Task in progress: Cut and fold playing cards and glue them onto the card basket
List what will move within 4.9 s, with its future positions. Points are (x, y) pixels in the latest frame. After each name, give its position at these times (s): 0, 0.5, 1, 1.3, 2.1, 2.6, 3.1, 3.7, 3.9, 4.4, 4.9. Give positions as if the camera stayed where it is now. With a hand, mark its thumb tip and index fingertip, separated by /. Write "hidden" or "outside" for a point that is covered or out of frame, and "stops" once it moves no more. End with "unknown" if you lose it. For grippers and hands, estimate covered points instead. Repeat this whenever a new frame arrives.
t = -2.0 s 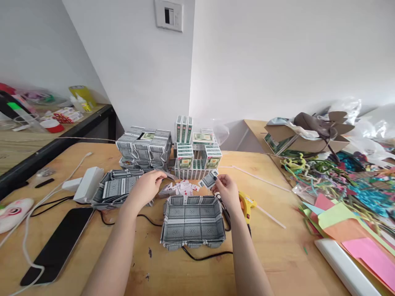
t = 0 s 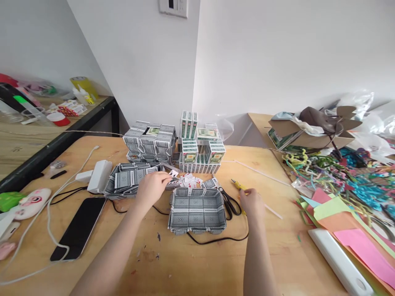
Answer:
yellow hot glue gun: (242, 190) (246, 190) (234, 189) (224, 187) (222, 188) (227, 186) (249, 200) stops
spades playing card piece: (173, 174) (186, 186) (191, 187) (191, 195) (190, 197) (188, 198) (175, 195) (171, 200) (174, 197) (176, 191) (186, 197)
folded card strip: hidden hidden hidden hidden hidden hidden hidden hidden (198, 179) (202, 182) (198, 192)
left hand: (171, 178)/(173, 180) (180, 188)/(181, 184) (183, 189)/(183, 187) (183, 192)/(183, 191) (180, 195)/(181, 193) (179, 195)/(178, 196) (168, 195)/(166, 195) (165, 199)/(165, 199) (167, 196)/(168, 196) (169, 189)/(170, 188) (180, 194)/(180, 190)
right hand: (241, 190)/(244, 193) (240, 192)/(240, 193) (226, 194)/(234, 200) (221, 196)/(226, 199) (223, 197)/(226, 202) (227, 196)/(231, 198) (246, 198)/(260, 199) (202, 183)/(200, 180) (202, 182)/(201, 181) (205, 179)/(207, 181) (200, 194)/(205, 198)

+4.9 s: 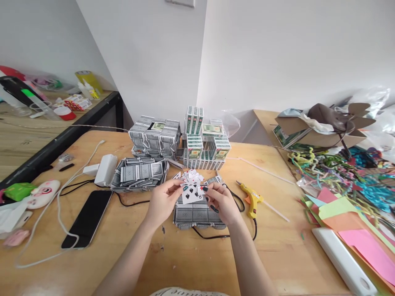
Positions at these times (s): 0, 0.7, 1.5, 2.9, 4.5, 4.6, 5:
yellow hot glue gun: (252, 197) (252, 197) (252, 197) (252, 197) hidden (254, 196) (244, 188)
spades playing card piece: (191, 192) (190, 196) (191, 206) (200, 212) (193, 187) (189, 187) (186, 189)
folded card strip: (203, 187) (201, 191) (195, 196) (202, 206) (181, 188) hidden hidden
left hand: (185, 188)/(185, 185) (183, 191)/(187, 193) (194, 197)/(195, 198) (196, 207)/(194, 213) (186, 191)/(186, 189) (183, 191)/(182, 190) (177, 193)/(181, 195)
right hand: (206, 189)/(210, 194) (203, 191)/(205, 197) (203, 196)/(202, 201) (212, 203)/(209, 207) unknown

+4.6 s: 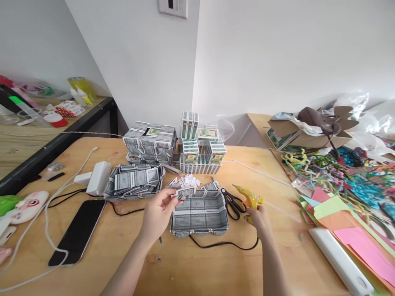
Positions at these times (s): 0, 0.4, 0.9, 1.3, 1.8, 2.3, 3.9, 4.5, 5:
yellow hot glue gun: (251, 199) (240, 192) (232, 196) (231, 197) (227, 197) (231, 195) (250, 202) stops
spades playing card piece: (186, 193) (183, 195) (191, 196) (193, 199) (191, 200) (191, 199) (181, 200) stops
folded card strip: hidden hidden hidden hidden hidden hidden (199, 182) (196, 191) (197, 196)
left hand: (179, 197)/(179, 196) (174, 200)/(177, 201) (178, 201)/(182, 202) (181, 202)/(184, 204) (178, 202)/(182, 205) (178, 201)/(181, 204) (174, 205)/(173, 205) (175, 203)/(174, 198) (177, 204)/(176, 198)
right hand: (249, 209)/(251, 207) (232, 204)/(240, 201) (225, 206)/(231, 206) (225, 206)/(230, 202) (226, 206)/(231, 210) (231, 205)/(235, 209) (201, 181)/(201, 181) (201, 189)/(200, 185) (200, 195)/(199, 194)

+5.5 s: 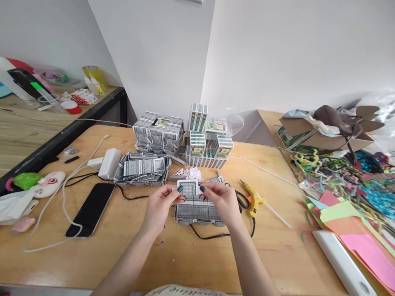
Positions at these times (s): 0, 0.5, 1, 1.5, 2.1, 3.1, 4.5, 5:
open playing-card basket: (199, 209) (199, 209) (199, 209) (199, 209) (199, 209) (199, 209) (194, 205) (141, 164)
spades playing card piece: (187, 189) (188, 190) (191, 188) (193, 187) (194, 184) (190, 193) (217, 179) (217, 179)
folded card strip: (200, 188) (201, 190) (203, 189) (206, 188) (206, 180) (194, 184) hidden hidden
left hand: (181, 191)/(180, 190) (182, 190)/(181, 190) (185, 188)/(183, 188) (188, 189)/(185, 189) (190, 191)/(189, 191) (189, 191)/(185, 197) (164, 200)/(164, 188) (114, 157)/(116, 149)
right hand: (203, 189)/(201, 187) (203, 191)/(201, 191) (203, 188)/(198, 186) (200, 189)/(200, 195) (205, 187)/(202, 188) (197, 192)/(196, 194) (227, 177)/(225, 176) (230, 192)/(229, 192)

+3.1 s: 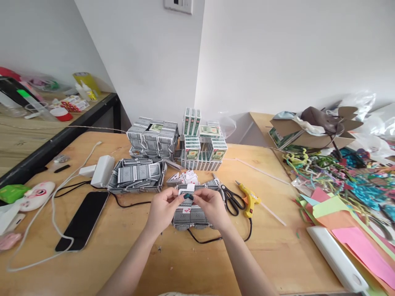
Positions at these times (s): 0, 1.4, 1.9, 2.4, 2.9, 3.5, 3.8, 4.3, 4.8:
open playing-card basket: (194, 214) (191, 209) (137, 170) (133, 172) stops
spades playing card piece: (186, 197) (214, 181) stops
spades playing card piece: hidden hidden hidden hidden (185, 178) (183, 191) (185, 199) (191, 215) (198, 221)
left hand: (185, 195)/(181, 201) (161, 206)/(161, 193) (108, 164)/(110, 156) (171, 178)/(178, 175) (175, 182)/(180, 185) (174, 189)/(181, 189) (177, 198)/(184, 201) (185, 212)/(185, 206) (192, 220)/(195, 222)
right hand: (193, 195)/(192, 198) (223, 179)/(221, 178) (226, 194)/(225, 194) (221, 197)/(220, 197) unknown

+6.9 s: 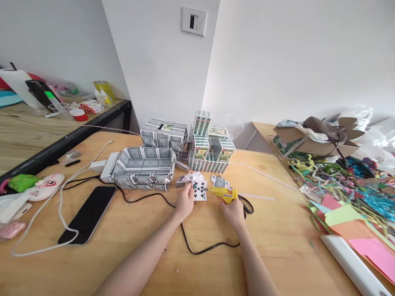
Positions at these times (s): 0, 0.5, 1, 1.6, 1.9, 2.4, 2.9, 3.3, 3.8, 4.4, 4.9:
yellow hot glue gun: (225, 193) (225, 194) (226, 196) (216, 202) (216, 202) (216, 202) (216, 202) (216, 202) (216, 202) (216, 202) hidden
spades playing card piece: (199, 191) (199, 190) (195, 190) (186, 186) (189, 186) (191, 184) (194, 189) (195, 190) (197, 193) (198, 197) (198, 202)
folded card strip: hidden hidden hidden hidden (202, 180) (205, 178) (206, 190) (205, 191) (206, 192) (206, 193) (204, 195)
left hand: (193, 189)/(196, 191) (192, 189)/(196, 190) (188, 188)/(189, 193) (179, 187)/(180, 193) (183, 186)/(183, 192) (184, 185)/(187, 186) (187, 187)/(190, 190) (188, 188)/(189, 192) (190, 190)/(192, 191) (191, 191)/(198, 190) (198, 196)/(199, 192)
right hand: (223, 201)/(223, 199) (223, 200)/(223, 200) (223, 201)/(225, 200) (217, 184)/(215, 186) (208, 185)/(204, 184) (210, 180)/(209, 179) (211, 189)/(211, 195) (211, 189)/(210, 192) (211, 189)/(210, 193) (211, 189)/(213, 194) (208, 193)/(207, 196)

